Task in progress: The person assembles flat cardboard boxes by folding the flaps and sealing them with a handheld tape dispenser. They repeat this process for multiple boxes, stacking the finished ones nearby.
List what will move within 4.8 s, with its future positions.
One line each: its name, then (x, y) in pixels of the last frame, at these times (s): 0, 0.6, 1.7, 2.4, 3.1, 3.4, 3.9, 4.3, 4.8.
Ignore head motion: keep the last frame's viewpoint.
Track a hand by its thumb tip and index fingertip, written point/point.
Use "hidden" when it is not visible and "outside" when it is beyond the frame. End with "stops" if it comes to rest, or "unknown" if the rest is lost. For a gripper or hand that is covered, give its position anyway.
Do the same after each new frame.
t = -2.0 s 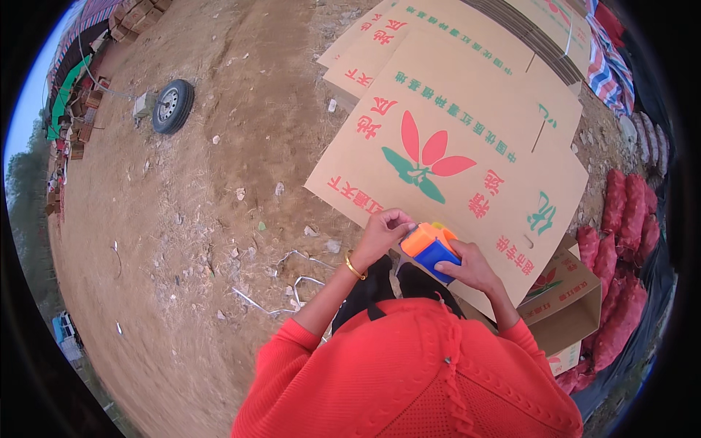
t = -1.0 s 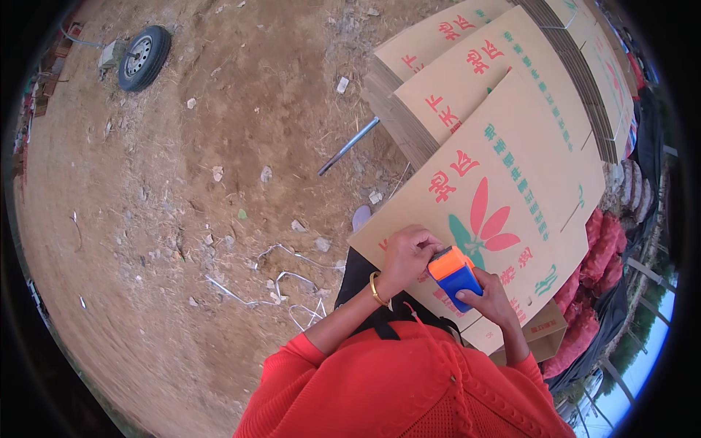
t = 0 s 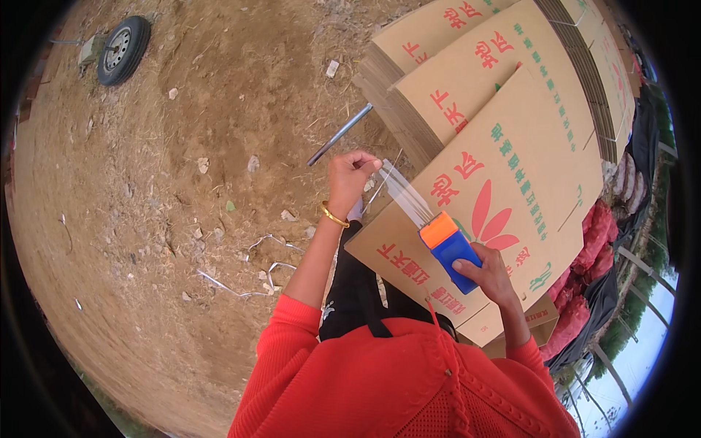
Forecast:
blue and orange tape dispenser: (451, 252) (452, 250) (441, 247) (504, 298) (518, 321) (522, 324) (523, 328) (520, 327) (512, 316)
printed cardboard box: (495, 206) (495, 206) (503, 198) (509, 215) (496, 221) (498, 221) (493, 221) (489, 218) (495, 225)
left hand: (378, 163)/(376, 163) (385, 173)/(383, 174) (410, 184)/(397, 196) (385, 165)/(367, 171) (368, 153)/(349, 156) (374, 154)/(350, 159) (373, 152)/(346, 160) (368, 150)/(339, 158) (383, 160)/(348, 151)
right hand: (456, 263)/(463, 263) (456, 260)/(463, 260) (443, 256)/(455, 260) (505, 308)/(511, 307) (519, 328)/(523, 328) (524, 330)/(527, 330) (524, 335)/(525, 334) (521, 332)/(523, 331) (511, 320)/(513, 319)

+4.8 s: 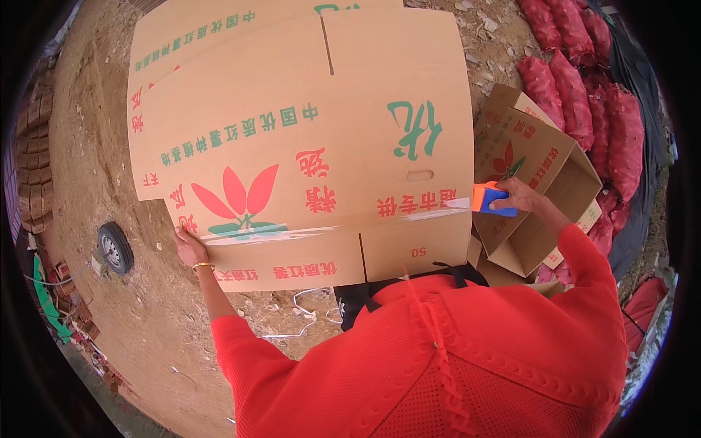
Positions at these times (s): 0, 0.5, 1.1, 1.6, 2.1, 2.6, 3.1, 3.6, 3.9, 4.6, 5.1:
blue and orange tape dispenser: (494, 199) (490, 201) (485, 199) (480, 196) (475, 196) (505, 105) (402, 107) (120, 197) (373, 233) (441, 255) (434, 254)
printed cardboard box: (312, 153) (310, 144) (306, 146) (308, 144) (308, 146) (315, 111) hidden (155, 117) (230, 124) (272, 135) (270, 135)
left hand: (177, 227)/(176, 233) (311, 186)/(278, 167) (427, 207)/(435, 175) (321, 238)/(303, 214) (331, 272)/(349, 249) (243, 259)/(249, 225) unknown
right hand: (493, 207)/(504, 200) (487, 206)/(494, 203) (483, 204)/(486, 203) (479, 202)/(482, 197) (474, 198)/(472, 199) (512, 127)/(477, 124) unknown

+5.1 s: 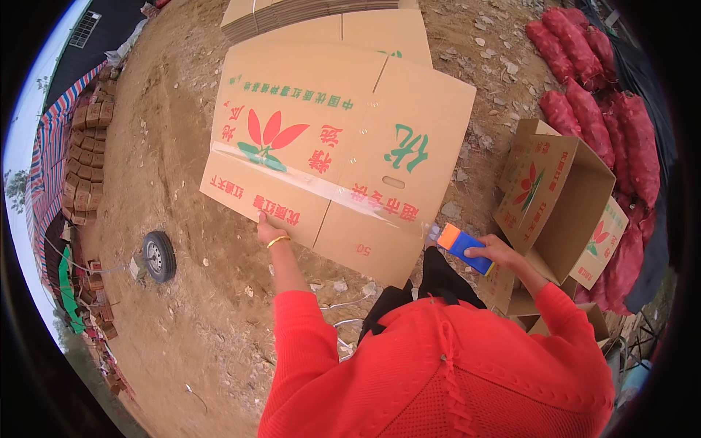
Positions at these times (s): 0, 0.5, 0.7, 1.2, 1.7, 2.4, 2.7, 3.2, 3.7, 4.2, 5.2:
blue and orange tape dispenser: (466, 249) (455, 240) (452, 238) (450, 243) (454, 253) (430, 242) (424, 241) (420, 243) (421, 243) (411, 254) (403, 241)
printed cardboard box: (334, 153) (337, 151) (335, 149) (333, 144) (332, 148) (335, 150) (329, 149) (336, 147) (336, 146) (345, 132) (323, 147)
left hand: (259, 209)/(264, 210) (262, 209)/(267, 209) (261, 208)/(265, 209) (257, 173)/(238, 172) (261, 148)/(241, 144) (347, 255)/(327, 250) (341, 251)/(349, 246) (335, 252)/(337, 245) (334, 248)/(336, 242) (345, 239)/(353, 236) (311, 251)/(311, 242)
right hand: (467, 252)/(467, 254) (459, 246)/(463, 241) (455, 246)/(462, 239) (451, 251)/(457, 248) (453, 260)/(458, 259) (431, 250)/(435, 246) (425, 253)/(424, 244) (420, 254)/(417, 246) (420, 251)/(418, 247) (397, 236)/(408, 241) (395, 252)/(407, 247)

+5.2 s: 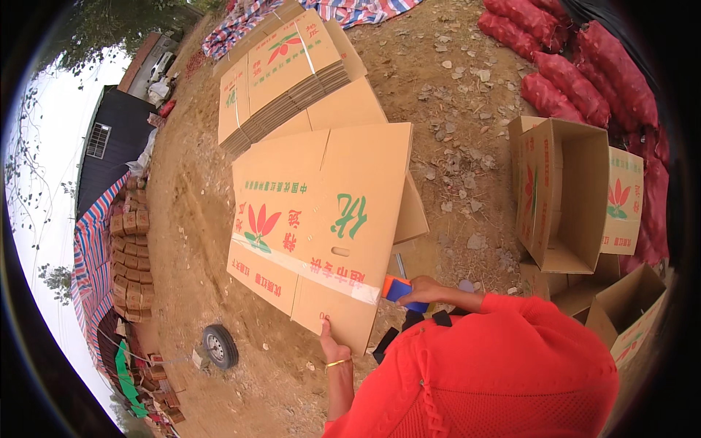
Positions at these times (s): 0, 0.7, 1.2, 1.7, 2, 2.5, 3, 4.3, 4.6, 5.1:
blue and orange tape dispenser: (404, 292) (375, 145) (364, 189) stops
printed cardboard box: (312, 230) (314, 247) (280, 256) (278, 267) (288, 261) (305, 247) (304, 256) (231, 360) (225, 355) (214, 363)
left hand: (321, 319)/(324, 312) (305, 342)/(307, 337) (264, 372)/(275, 351) (301, 344)/(302, 335) (317, 333)/(316, 325) (343, 326)/(339, 316) (352, 318)/(375, 313) (180, 309)/(165, 283) (167, 319)/(162, 303) (181, 380)/(178, 368)
right hand: (398, 304)/(414, 295) (370, 154)/(377, 147) (354, 200)/(352, 192) (333, 242)/(329, 231) (357, 237)/(348, 219) (411, 220)/(396, 198) (364, 280)/(348, 248) (214, 378)/(193, 344) (205, 366)/(208, 350) (208, 329)/(212, 314)

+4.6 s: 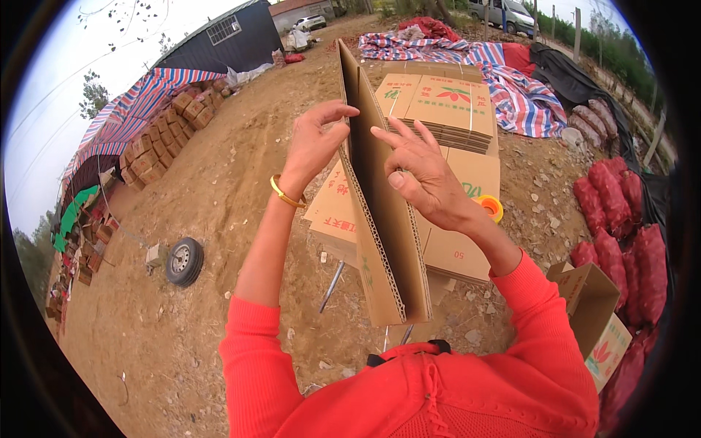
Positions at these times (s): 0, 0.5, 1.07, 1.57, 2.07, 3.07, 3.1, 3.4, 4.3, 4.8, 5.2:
printed cardboard box: (381, 203) (382, 193) (344, 213) (296, 321) (322, 389) (356, 401) (356, 400) (357, 400) (360, 398) (361, 403) (363, 397)
left hand: (338, 126)/(352, 112) (308, 175)/(293, 172) (283, 325)/(262, 312) outside/(262, 433) (366, 433)/(363, 437) (306, 422)/(297, 418) (308, 424)/(298, 419) (316, 422)/(303, 411) (335, 406)/(315, 398) (336, 406)/(320, 394) (338, 425)/(331, 415)
right hand: (394, 179)/(397, 174) (432, 155)/(441, 151) (419, 141)/(406, 129) (330, 197)/(340, 179) (340, 351)/(322, 343) (356, 368)/(341, 366) (355, 366)/(341, 365) (354, 367)/(345, 366) (388, 385)/(389, 363) (384, 390)/(381, 371) (397, 387)/(386, 369)

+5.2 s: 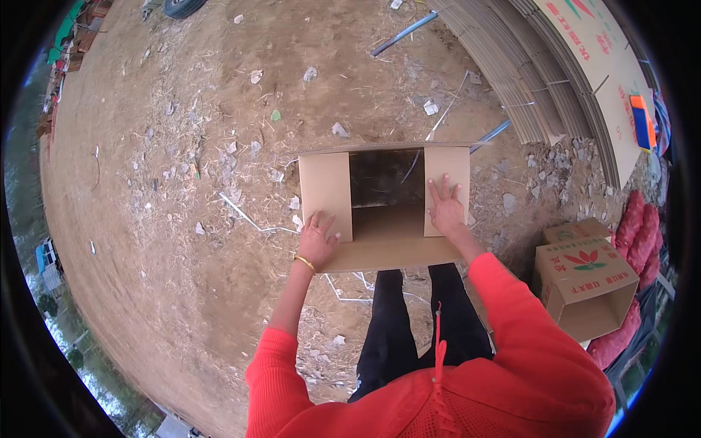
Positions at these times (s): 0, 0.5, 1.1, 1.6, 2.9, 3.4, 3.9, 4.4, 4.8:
left hand: (336, 236)/(332, 215) (331, 276)/(321, 253) (330, 206)/(291, 196) (330, 208)/(298, 205) (328, 196)/(295, 189) (326, 198)/(291, 190) (334, 197)/(291, 190) (349, 201)/(304, 194) (378, 208)/(324, 196)
right hand: (430, 213)/(431, 180) (431, 212)/(432, 183) (441, 192)/(440, 176) (416, 178)/(413, 166) (404, 213)/(401, 188) (458, 198)/(473, 192) (456, 192)/(470, 197) (455, 189)/(470, 191) (443, 193)/(461, 194)

